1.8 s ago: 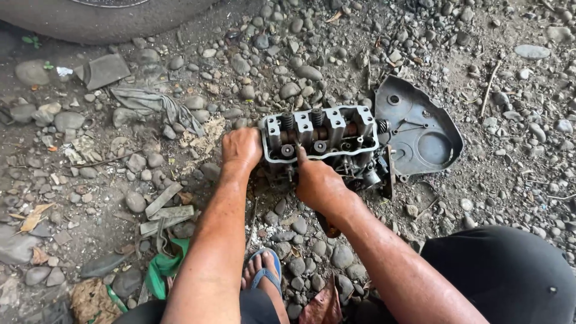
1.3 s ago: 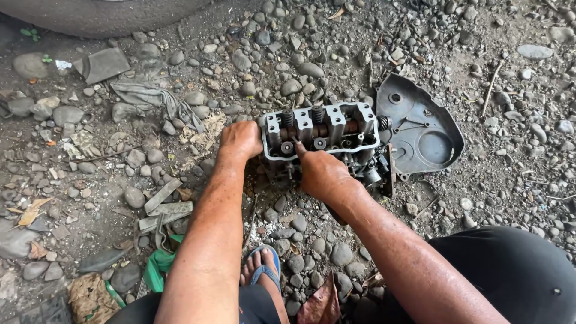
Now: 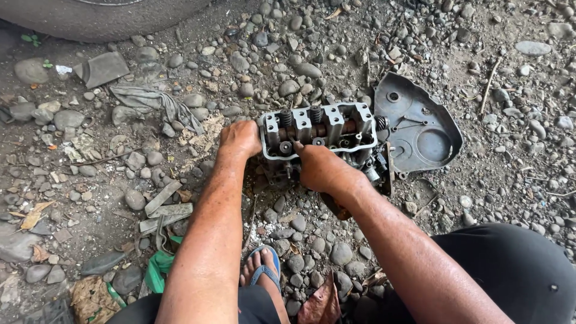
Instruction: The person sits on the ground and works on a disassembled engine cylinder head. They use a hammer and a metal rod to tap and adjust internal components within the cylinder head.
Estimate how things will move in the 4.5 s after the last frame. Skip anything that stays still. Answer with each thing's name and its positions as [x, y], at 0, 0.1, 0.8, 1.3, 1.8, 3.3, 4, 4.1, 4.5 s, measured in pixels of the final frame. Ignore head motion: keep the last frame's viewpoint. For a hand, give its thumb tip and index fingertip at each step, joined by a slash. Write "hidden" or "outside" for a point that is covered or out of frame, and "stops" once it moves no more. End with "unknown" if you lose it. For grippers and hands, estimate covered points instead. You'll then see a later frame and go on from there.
large screwdriver with amber handle: [322, 189] [320, 193] [324, 190] [320, 190] [318, 193] [316, 199] [321, 192] stops

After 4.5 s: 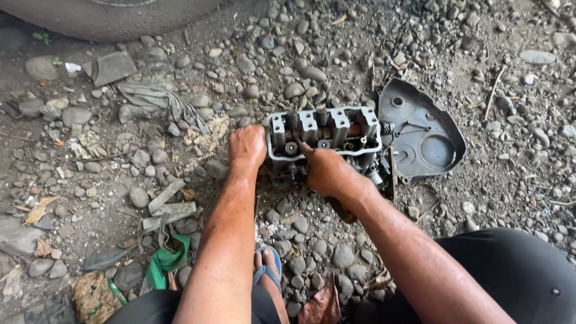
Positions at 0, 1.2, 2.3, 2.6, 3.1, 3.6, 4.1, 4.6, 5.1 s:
left hand: [257, 135]/[260, 143] [256, 140]/[259, 145] [255, 141]/[258, 146] [256, 138]/[259, 144] [257, 140]/[260, 146] [257, 133]/[261, 136] [258, 140]/[259, 145] [252, 135]/[257, 128] [259, 146]/[258, 146]
right hand: [313, 180]/[301, 151] [317, 175]/[301, 146] [307, 172]/[298, 149] [308, 172]/[301, 146] [306, 165]/[299, 140] [307, 172]/[300, 147] [307, 166]/[301, 141] [308, 179]/[303, 148] [309, 171]/[303, 144]

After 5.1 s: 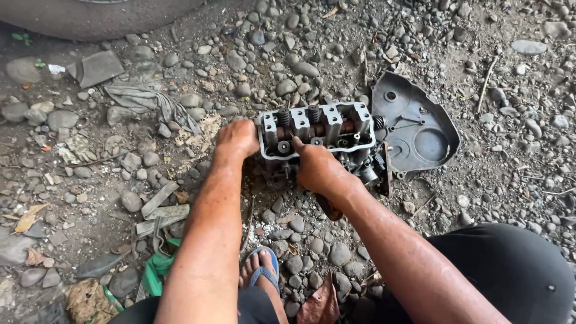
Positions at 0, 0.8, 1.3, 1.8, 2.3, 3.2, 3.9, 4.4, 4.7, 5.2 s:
large screwdriver with amber handle: [319, 189] [314, 195] [331, 195] [400, 154] [391, 140] [387, 136] [381, 135] [386, 135] [382, 131] [390, 153]
rusty camshaft: [311, 131] [307, 130] [302, 130] [300, 131] [295, 136] [278, 139] [294, 137] [292, 138] [288, 137] [287, 129]
left hand: [250, 146]/[249, 145] [248, 129]/[249, 130] [245, 146]/[243, 144] [249, 154]/[240, 144] [243, 154]/[237, 145] [230, 150]/[226, 148] [249, 140]/[250, 145] [247, 153]/[242, 153] [240, 144]/[240, 145] [236, 146]/[234, 142]
right hand: [302, 170]/[294, 142] [298, 179]/[294, 144] [314, 186]/[299, 157] [379, 141]/[378, 111] [378, 122]/[375, 122] [373, 115]/[372, 113] [362, 108]/[369, 125] [369, 113]/[365, 120] [369, 111]/[365, 121] [372, 144]/[374, 124]

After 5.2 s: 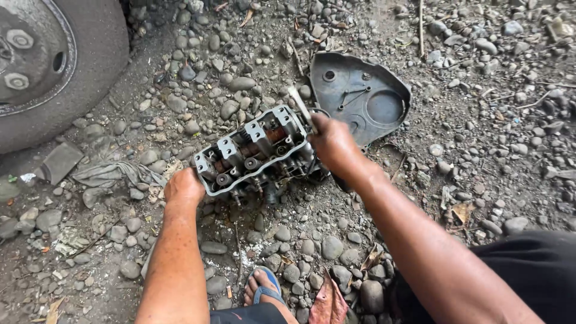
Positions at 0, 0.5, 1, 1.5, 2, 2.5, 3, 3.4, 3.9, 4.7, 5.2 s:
large screwdriver with amber handle: [322, 148] [309, 184] [307, 187] [304, 183] [303, 177] [305, 178] [307, 180] [305, 177] [306, 181] [303, 176] [304, 175]
left hand: [195, 189]/[196, 184] [191, 175]/[183, 181] [208, 144]/[197, 164] [215, 154]/[201, 163] [211, 156]/[199, 163] [212, 156]/[200, 162] [257, 128]/[250, 125] [254, 128]/[257, 121] [260, 124]/[256, 125] stops
right hand: [299, 147]/[298, 126] [305, 190]/[287, 160] [295, 174]/[279, 159] [287, 170]/[274, 159] [283, 163]/[272, 155] [286, 167]/[280, 163] [289, 162]/[278, 160] [286, 161]/[273, 160] [287, 165]/[277, 161] [285, 155]/[278, 156] [285, 153]/[284, 153]

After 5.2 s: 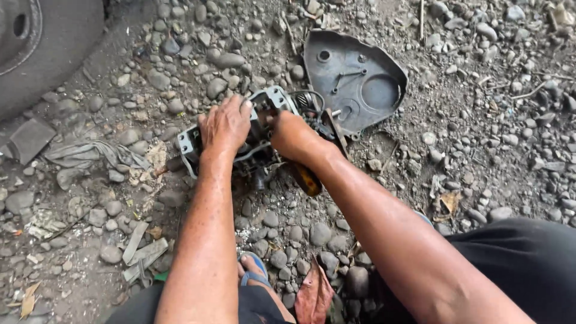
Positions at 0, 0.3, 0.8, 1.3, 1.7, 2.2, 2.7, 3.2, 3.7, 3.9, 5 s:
large screwdriver with amber handle: [293, 160] [291, 161] [301, 173] [297, 176] [298, 175] [294, 173] [294, 172] [293, 177] [292, 167] [294, 167] [304, 166]
right hand: [274, 137]/[273, 136] [271, 135]/[266, 134] [281, 154]/[266, 140] [275, 153]/[264, 138] [273, 155]/[264, 137] [273, 148]/[263, 132] [273, 149]/[261, 135] [275, 152]/[263, 135] [269, 144]/[260, 140] [268, 144]/[265, 145] [286, 152]/[268, 146]

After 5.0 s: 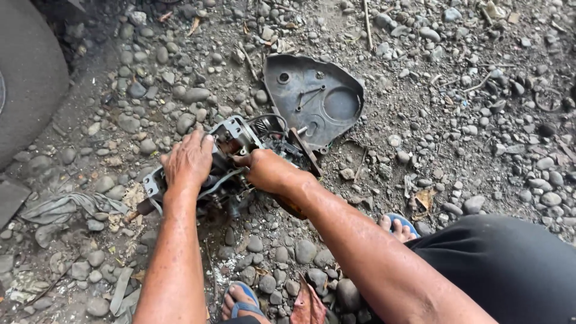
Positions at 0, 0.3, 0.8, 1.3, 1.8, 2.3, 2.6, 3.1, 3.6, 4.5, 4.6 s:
large screwdriver with amber handle: [270, 187] [268, 195] [269, 194] [267, 200] [270, 196] [265, 188] [264, 183] [262, 180] [280, 179] [283, 163] [284, 163]
left hand: [209, 135]/[204, 136] [208, 136]/[205, 136] [211, 135]/[210, 137] [206, 134]/[209, 136] [208, 134]/[209, 139] [206, 134]/[208, 136] [205, 133]/[208, 136] [206, 134]/[210, 133] [207, 139]/[211, 127] [227, 149]/[233, 135] [226, 142]/[231, 132]
right hand: [249, 176]/[232, 173] [240, 175]/[227, 162] [242, 174]/[229, 162] [237, 167]/[224, 152] [244, 179]/[228, 168] [242, 169]/[227, 158] [241, 163]/[231, 158] [239, 161]/[230, 160] [257, 174]/[245, 154] [262, 166]/[249, 144] [264, 163]/[250, 143]

